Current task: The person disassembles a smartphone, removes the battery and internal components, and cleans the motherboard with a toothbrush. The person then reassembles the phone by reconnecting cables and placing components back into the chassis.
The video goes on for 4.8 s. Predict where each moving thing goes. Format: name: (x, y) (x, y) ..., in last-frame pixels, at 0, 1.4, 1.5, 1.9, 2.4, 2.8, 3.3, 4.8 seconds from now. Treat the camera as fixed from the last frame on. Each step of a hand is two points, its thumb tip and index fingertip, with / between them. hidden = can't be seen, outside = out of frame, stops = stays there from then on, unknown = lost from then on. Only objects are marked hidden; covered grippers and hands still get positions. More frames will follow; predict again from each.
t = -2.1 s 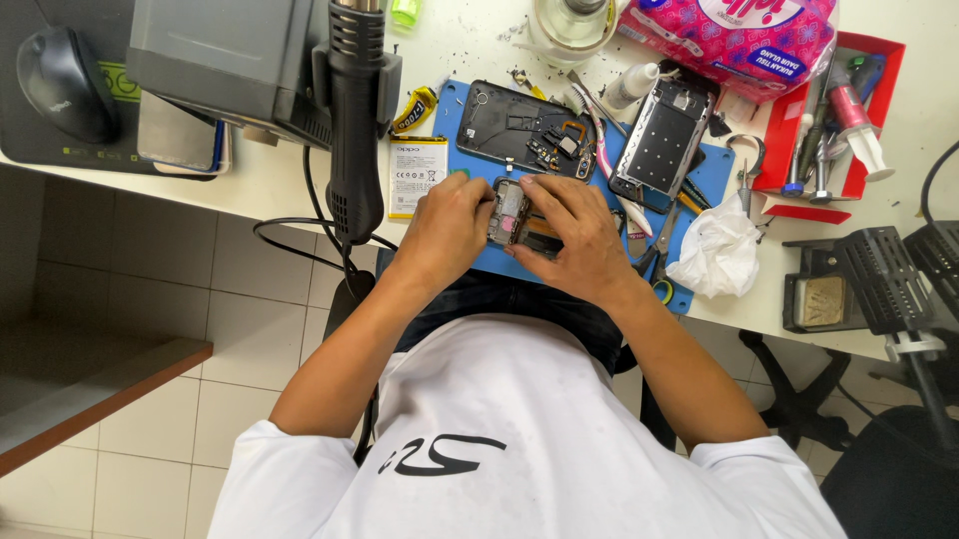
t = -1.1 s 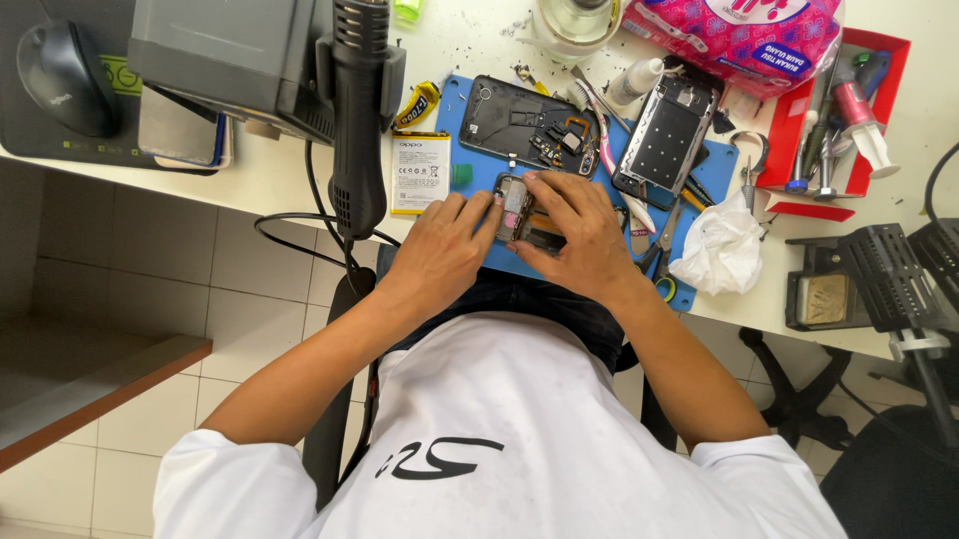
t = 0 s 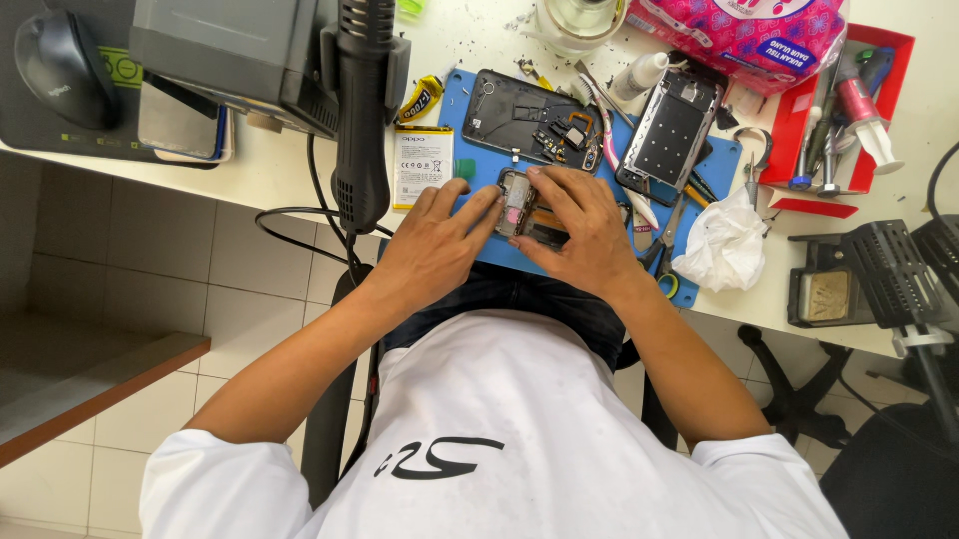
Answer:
left hand: (468, 229)/(502, 200) (497, 200)/(494, 198) (495, 202)/(493, 196) (496, 200)/(497, 198) (491, 199)/(496, 200) (492, 197)/(496, 195) (492, 203)/(502, 198) (490, 194)/(486, 200)

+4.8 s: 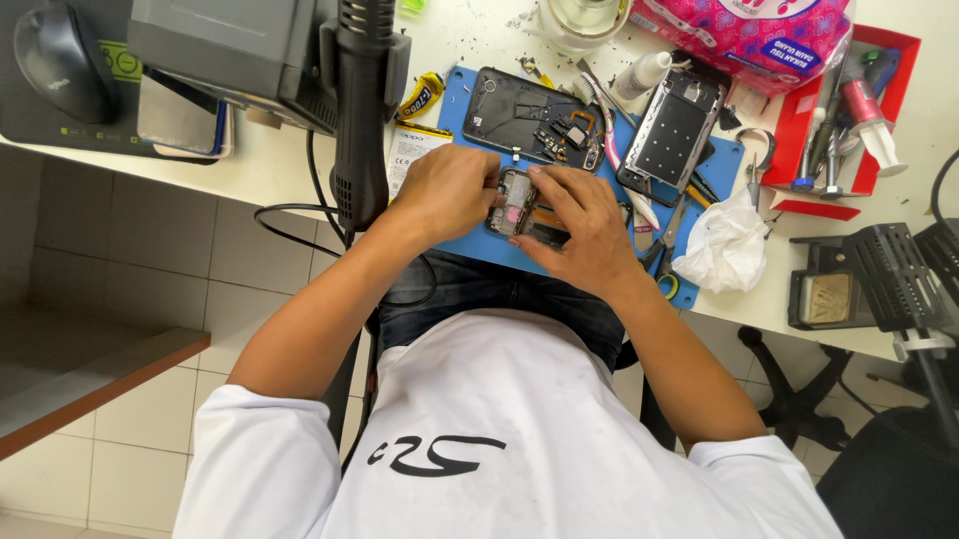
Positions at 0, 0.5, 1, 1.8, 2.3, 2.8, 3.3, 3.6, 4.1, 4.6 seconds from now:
left hand: (489, 192)/(485, 198) (488, 197)/(484, 195) (497, 195)/(495, 198) (489, 214)/(495, 200) (495, 234)/(502, 203) (499, 237)/(501, 204) (496, 234)/(501, 202) (494, 228)/(499, 206) (485, 238)/(504, 207) (485, 233)/(496, 198)

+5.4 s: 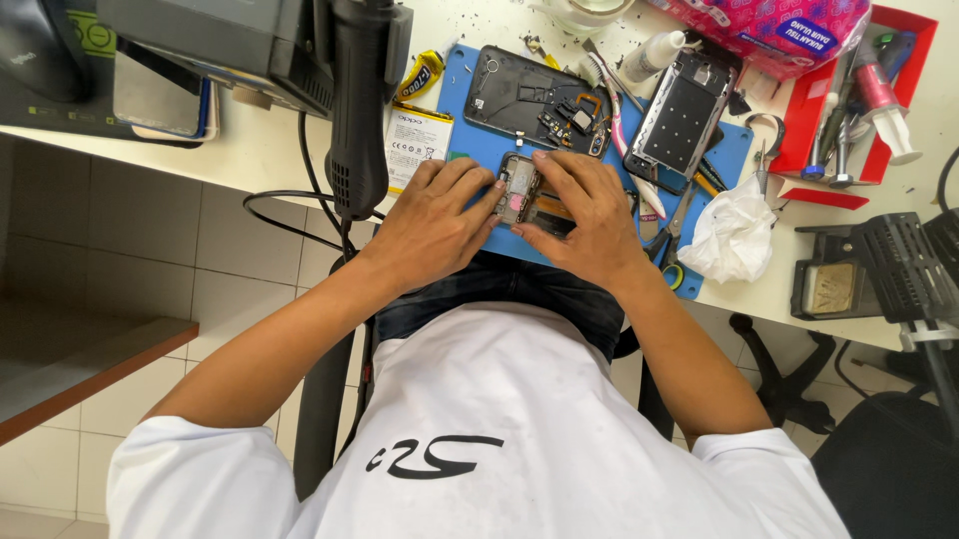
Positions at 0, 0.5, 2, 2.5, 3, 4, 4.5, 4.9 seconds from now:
left hand: (499, 215)/(503, 190) (499, 211)/(505, 185) (494, 209)/(494, 190) (497, 213)/(490, 192) (501, 216)/(499, 193) (501, 184)/(498, 183) (505, 169)/(501, 167) (502, 177)/(504, 171)
right hand: (511, 223)/(532, 151) (510, 223)/(532, 152) (505, 223)/(521, 178) (506, 220)/(520, 175) (507, 222)/(519, 163) (511, 223)/(538, 148) stops

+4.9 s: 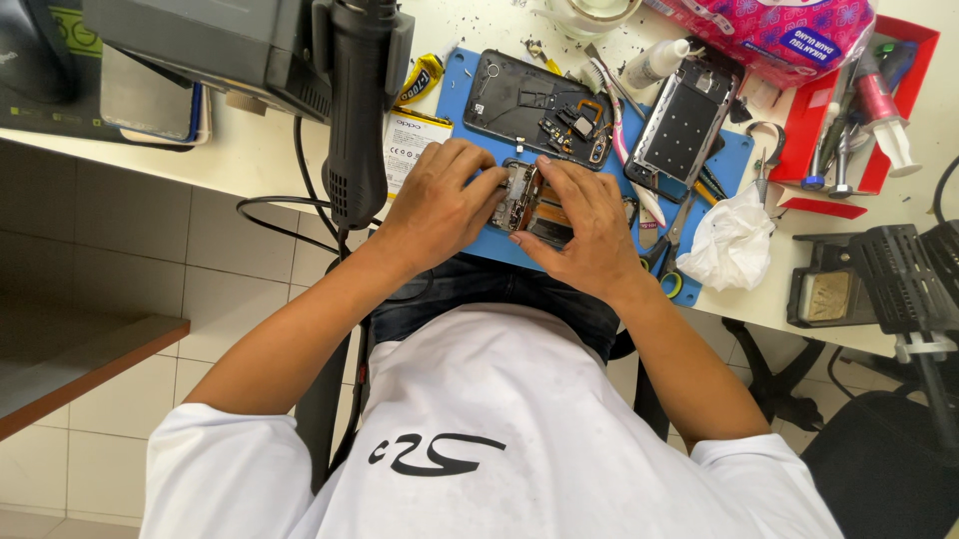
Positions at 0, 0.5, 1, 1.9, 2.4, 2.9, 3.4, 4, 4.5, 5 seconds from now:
left hand: (501, 185)/(503, 179) (501, 180)/(503, 178) (502, 180)/(504, 170) (499, 195)/(508, 185) (499, 201)/(506, 185) (484, 182)/(498, 160) (496, 201)/(505, 171) (496, 229)/(514, 163) (499, 228)/(507, 172) (507, 223)/(520, 171)
right hand: (512, 232)/(537, 157) (510, 233)/(536, 158) (511, 232)/(537, 157) (511, 232)/(536, 159) (509, 231)/(536, 158) (506, 231)/(522, 178) (503, 228)/(518, 186) (508, 233)/(528, 169) (508, 232)/(529, 166) (515, 225)/(540, 159)

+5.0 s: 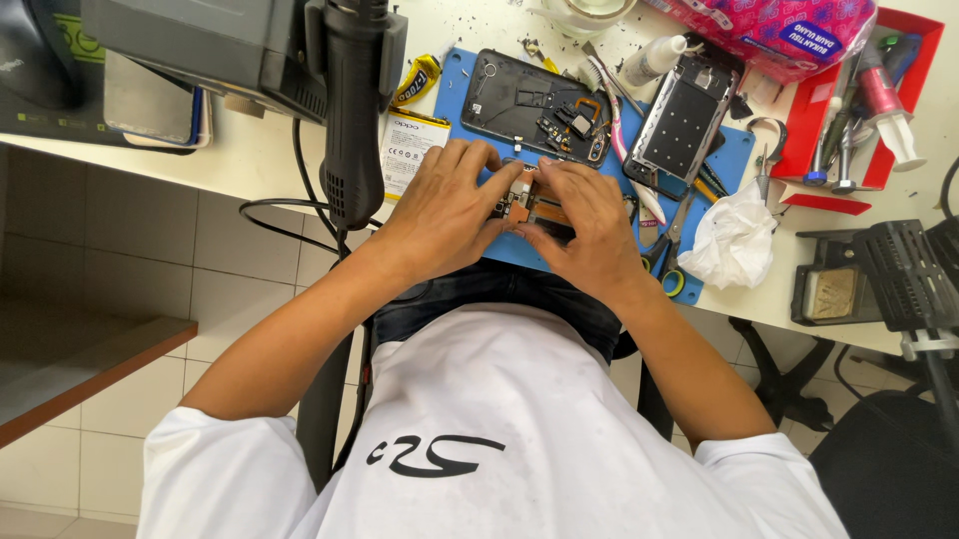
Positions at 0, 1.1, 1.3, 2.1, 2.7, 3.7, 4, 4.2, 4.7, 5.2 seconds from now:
left hand: (505, 223)/(517, 170) (516, 209)/(500, 171) (516, 207)/(500, 171) (511, 212)/(486, 207) (498, 203)/(488, 191) (494, 199)/(490, 190) (497, 201)/(492, 192) (497, 201)/(493, 194) (498, 206)/(494, 195) (496, 220)/(490, 195)
right hand: (513, 224)/(537, 157) (515, 222)/(544, 164) (516, 220)/(544, 163) (515, 224)/(543, 164) (526, 187)/(532, 149) (526, 174)/(518, 163) (521, 166)/(516, 162) (521, 171)/(517, 166) (520, 181)/(524, 172) (521, 180)/(527, 171)

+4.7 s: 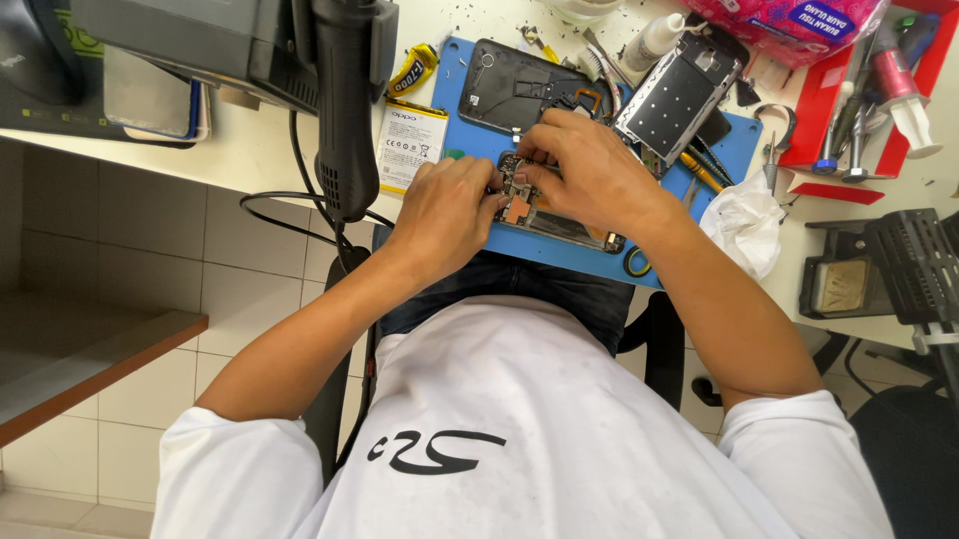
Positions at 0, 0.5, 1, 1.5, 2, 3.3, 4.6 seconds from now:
left hand: (499, 197)/(495, 186) (497, 211)/(491, 186) (504, 223)/(492, 184) (506, 223)/(496, 175) (511, 220)/(499, 204) (516, 217)/(516, 205) (520, 222)/(520, 206)
right hand: (521, 171)/(525, 161) (522, 170)/(528, 161) (520, 176)/(526, 163) (519, 179)/(526, 169) (521, 191)/(528, 185) (536, 206)/(531, 200) (542, 200)/(536, 190)

